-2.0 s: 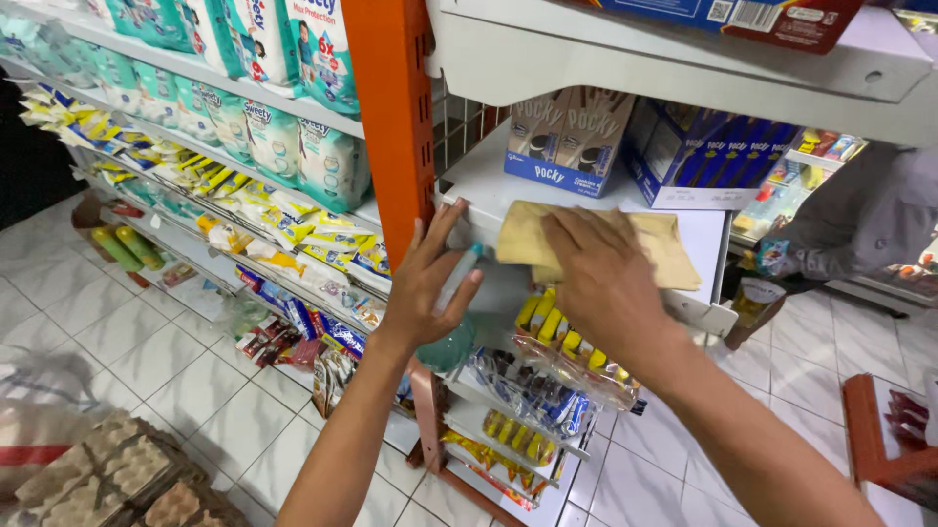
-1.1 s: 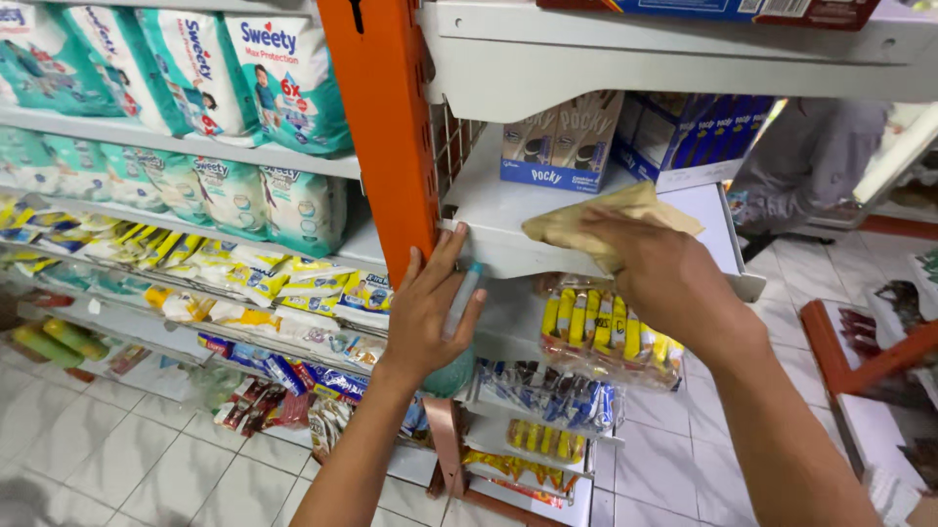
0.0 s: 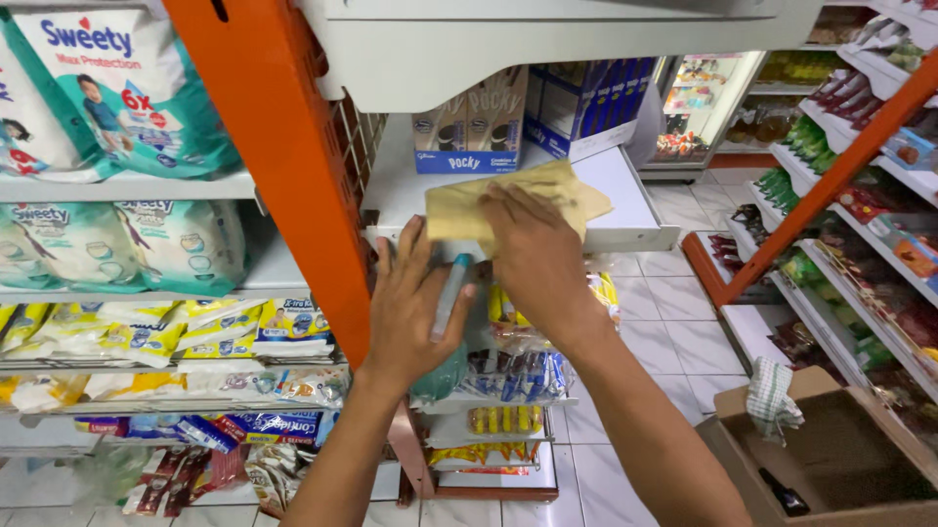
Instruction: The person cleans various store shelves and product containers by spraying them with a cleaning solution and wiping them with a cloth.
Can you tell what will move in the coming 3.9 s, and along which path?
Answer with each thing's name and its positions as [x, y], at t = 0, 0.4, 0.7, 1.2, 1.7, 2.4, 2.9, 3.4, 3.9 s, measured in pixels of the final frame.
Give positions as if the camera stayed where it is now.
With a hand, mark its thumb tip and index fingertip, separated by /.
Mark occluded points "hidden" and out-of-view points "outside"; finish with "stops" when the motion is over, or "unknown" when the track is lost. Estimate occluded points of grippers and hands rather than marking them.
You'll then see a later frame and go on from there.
yellow cleaning cloth: [516, 205] [606, 237] [494, 222] [609, 243] [506, 264] [656, 230] [603, 72] [433, 82] [412, 81]
teal spray bottle: [441, 348] [428, 355] [415, 366] [394, 364] [407, 374] [440, 364] [382, 284] [347, 301] [359, 302]
left hand: [469, 284]/[457, 266] [459, 294]/[447, 280] [430, 308]/[432, 294] [420, 310]/[410, 300] [404, 327]/[408, 314] [444, 313]/[440, 296] [413, 190]/[396, 164] [361, 208]/[348, 191] [368, 205]/[356, 195]
right hand: [507, 240]/[494, 201] [611, 281]/[573, 258] [483, 281]/[451, 255] [598, 284]/[568, 260] [460, 277]/[432, 253] [644, 237]/[669, 212] [530, 93]/[514, 46] [400, 119]/[342, 56] [378, 117]/[327, 55]

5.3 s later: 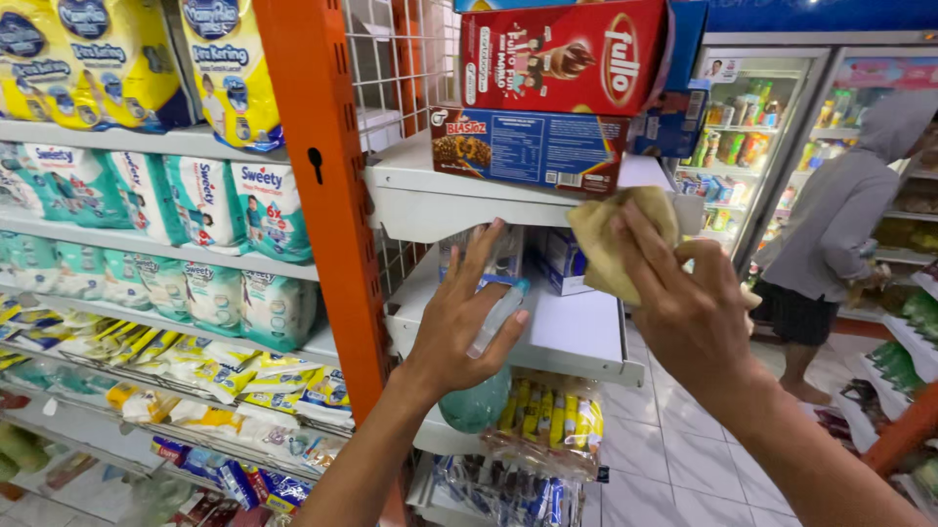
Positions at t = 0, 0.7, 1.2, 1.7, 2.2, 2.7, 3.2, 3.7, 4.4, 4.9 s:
yellow cleaning cloth: [623, 242] [606, 368] [611, 328] [629, 317] [595, 322] [587, 366] [567, 357] [559, 317] [562, 299] [570, 258]
teal spray bottle: [478, 378] [541, 493] [557, 493] [582, 465] [599, 436] [557, 434] [625, 450] [685, 377] [663, 366] [654, 332]
left hand: [523, 318]/[512, 299] [589, 425]/[582, 403] [587, 439]/[575, 426] [597, 361]/[590, 375] [604, 324]/[597, 347] [527, 334]/[520, 340] [605, 362]/[571, 374] [662, 340]/[630, 345] [642, 329]/[610, 332] [637, 298]/[612, 299]
right hand: [653, 278]/[621, 226] [612, 383]/[608, 355] [612, 353]/[614, 319] [639, 302]/[629, 298] [599, 303]/[585, 310] [594, 348]/[570, 334] [576, 341]/[558, 330] [569, 340]/[561, 321] [577, 330]/[565, 321] [584, 281]/[570, 262]

